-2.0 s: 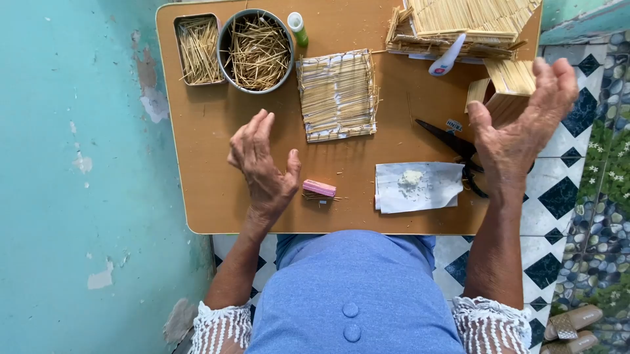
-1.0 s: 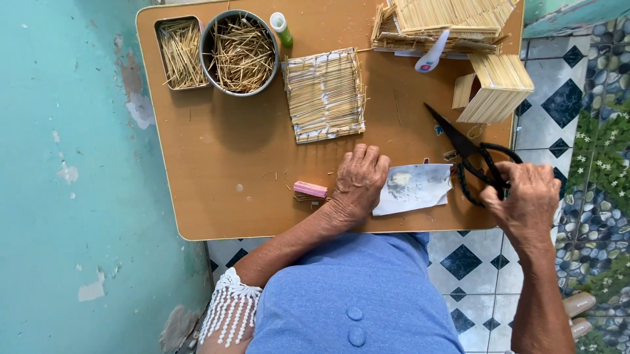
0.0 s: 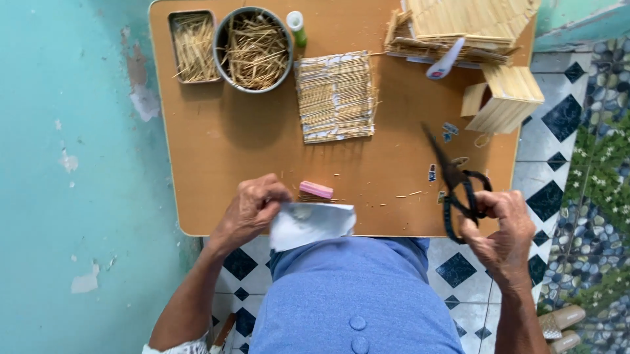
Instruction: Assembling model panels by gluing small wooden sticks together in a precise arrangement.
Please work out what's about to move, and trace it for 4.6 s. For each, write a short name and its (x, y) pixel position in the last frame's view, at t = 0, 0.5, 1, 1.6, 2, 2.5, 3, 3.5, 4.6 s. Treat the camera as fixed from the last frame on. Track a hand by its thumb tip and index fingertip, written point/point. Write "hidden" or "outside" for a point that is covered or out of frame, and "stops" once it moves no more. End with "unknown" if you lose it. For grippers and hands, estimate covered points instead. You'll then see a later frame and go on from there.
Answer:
black scissors: (454, 181) (323, 187) (216, 130) (214, 142) stops
white paper with glue: (311, 224) (281, 243) (281, 248) (283, 247) (287, 241) (284, 234) (281, 232) (278, 236) (263, 244)
pink eraser block: (316, 189) (316, 189) (316, 189) (316, 189) (316, 189) (316, 189) (316, 189) (308, 187) (320, 204)
left hand: (278, 198)/(288, 206) (253, 221)/(260, 223) (254, 227)/(263, 227) (256, 224)/(268, 223) (255, 219)/(271, 220) (255, 215)/(268, 215) (253, 213)/(265, 213) (250, 214)/(262, 216) (240, 217)/(250, 221)
right hand: (470, 216)/(475, 199) (361, 211)/(356, 193) (253, 151)/(251, 143) (261, 181)/(255, 166) (455, 184)/(469, 165) (426, 155)/(432, 155) (250, 57)/(248, 53) (310, 195)/(310, 179) (317, 203)/(327, 204)

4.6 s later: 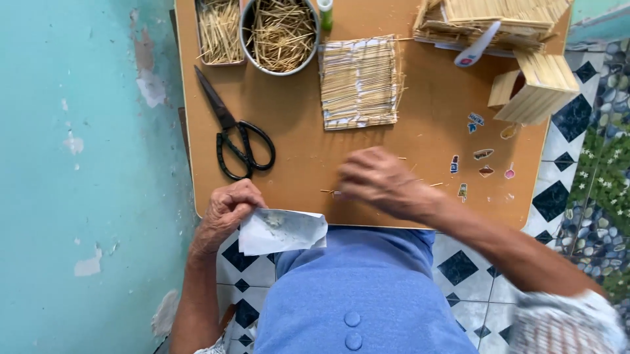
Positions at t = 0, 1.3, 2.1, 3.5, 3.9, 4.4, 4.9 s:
white paper with glue: (282, 231) (354, 179) (369, 182) (388, 180) (393, 178) (394, 179) (403, 178)
pink eraser block: (340, 193) (431, 181) (437, 164) (423, 134) (453, 162) (434, 103) (489, 199)
left hand: (258, 203)/(268, 208) (319, 162)/(329, 161) (329, 160)/(337, 156) (340, 155)/(347, 152) (344, 153)/(351, 151) (346, 153)/(353, 150) (350, 151)/(356, 148)
right hand: (339, 191)/(349, 191) (439, 168)/(431, 167) (447, 151)/(440, 153) (435, 125)/(432, 127) (468, 160)/(460, 160) (447, 102)/(443, 99) (507, 190)/(492, 190)

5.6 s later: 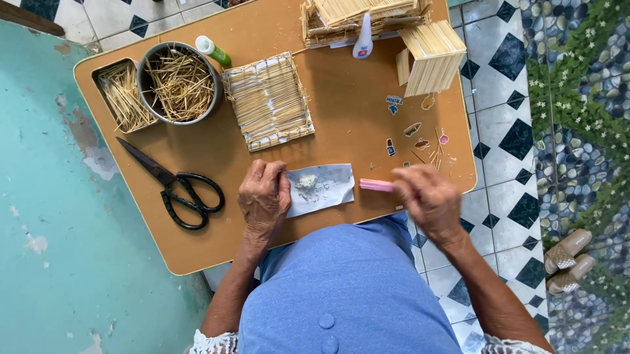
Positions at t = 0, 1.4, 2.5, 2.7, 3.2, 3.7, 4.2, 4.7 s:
white paper with glue: (319, 189) (293, 187) stops
pink eraser block: (377, 185) (385, 186) (434, 162) (445, 145) (459, 118) (451, 113) (453, 118) (443, 110)
thin wooden stick: hidden hidden (362, 150) (360, 152) (371, 153) (388, 145) (390, 139) (394, 126)
left hand: (280, 171)/(284, 169) (381, 161)/(374, 172) (346, 149)/(346, 153) (344, 151)/(344, 153) (357, 152)/(356, 155) (371, 146)/(370, 148) (372, 143)/(372, 146) (376, 130)/(374, 137)
right hand: (395, 184)/(396, 174) (396, 168)/(404, 163) (435, 170)/(442, 164) (450, 153)/(455, 144) (448, 137)/(447, 133) (444, 124)/(444, 133) (437, 127)/(444, 130) (446, 112)/(445, 131)

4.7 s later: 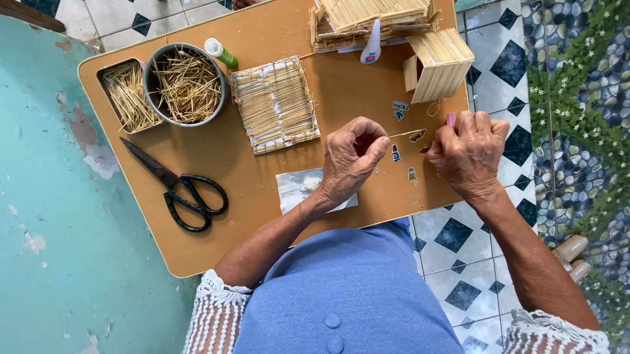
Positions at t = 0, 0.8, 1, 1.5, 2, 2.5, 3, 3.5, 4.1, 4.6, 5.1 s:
pink eraser block: (451, 119) (471, 145) (486, 146) (473, 134) (449, 126) (486, 117) (491, 135) (490, 133) (452, 163) (457, 137) (483, 134)
thin wooden stick: hidden hidden hidden hidden hidden hidden (458, 146) (446, 138) (429, 128) (403, 143) (400, 142)
left hand: (385, 138)/(383, 144) (198, 113)/(198, 113) (171, 87)/(166, 86) (232, 101)/(233, 98) (354, 143)/(358, 142) (381, 143)/(391, 144) (442, 138)/(440, 138) (452, 131)/(448, 132) (415, 132)/(417, 133) (384, 143)/(385, 143) (374, 145)/(384, 139)
right hand: (452, 121)/(451, 139) (470, 145)/(479, 143) (483, 140)/(493, 141) (442, 142)/(453, 138) (438, 138)/(442, 141) (460, 130)/(467, 130) (458, 145)/(468, 143) (461, 144)/(468, 144) (444, 164)/(444, 163) (448, 140)/(464, 131) (481, 129)/(492, 128)

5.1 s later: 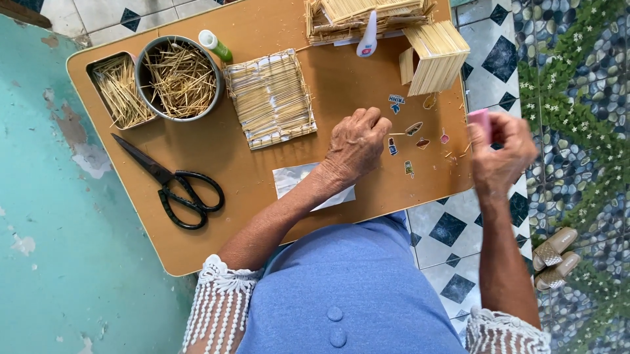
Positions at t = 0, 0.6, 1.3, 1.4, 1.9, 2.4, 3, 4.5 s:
pink eraser block: (478, 124) (469, 104) (471, 130) (471, 145) (435, 132) (483, 190) (492, 185) (475, 197)
right hand: (476, 119)/(486, 118) (465, 99)/(478, 99) (461, 130)/(473, 123) (466, 148)/(472, 141) (438, 125)/(439, 124) (483, 202)/(475, 190) (494, 193)/(496, 183) (475, 205)/(472, 197)

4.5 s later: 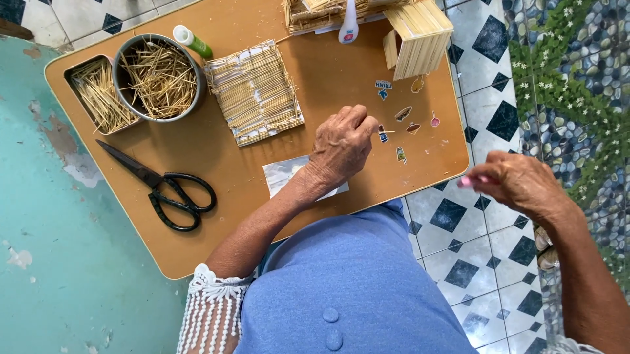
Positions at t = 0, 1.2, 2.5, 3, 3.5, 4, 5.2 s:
pink eraser block: (470, 181) (422, 146) (395, 113) (399, 121) stops
thin wooden stick: (387, 132) (321, 118) (322, 145) (310, 157) (303, 159) hidden hidden
left hand: (359, 128)/(370, 126) (303, 123)/(310, 123) (306, 151)/(311, 151) (302, 162)/(303, 163) (289, 161)/(296, 159) (106, 187)/(86, 177) (109, 183)/(119, 194)
right hand: (470, 189)/(467, 181) (417, 153)/(418, 145) (391, 114)/(396, 111) (314, 154)/(312, 155) (308, 159)/(309, 159) (391, 78)/(389, 85) (456, 49)/(455, 50)

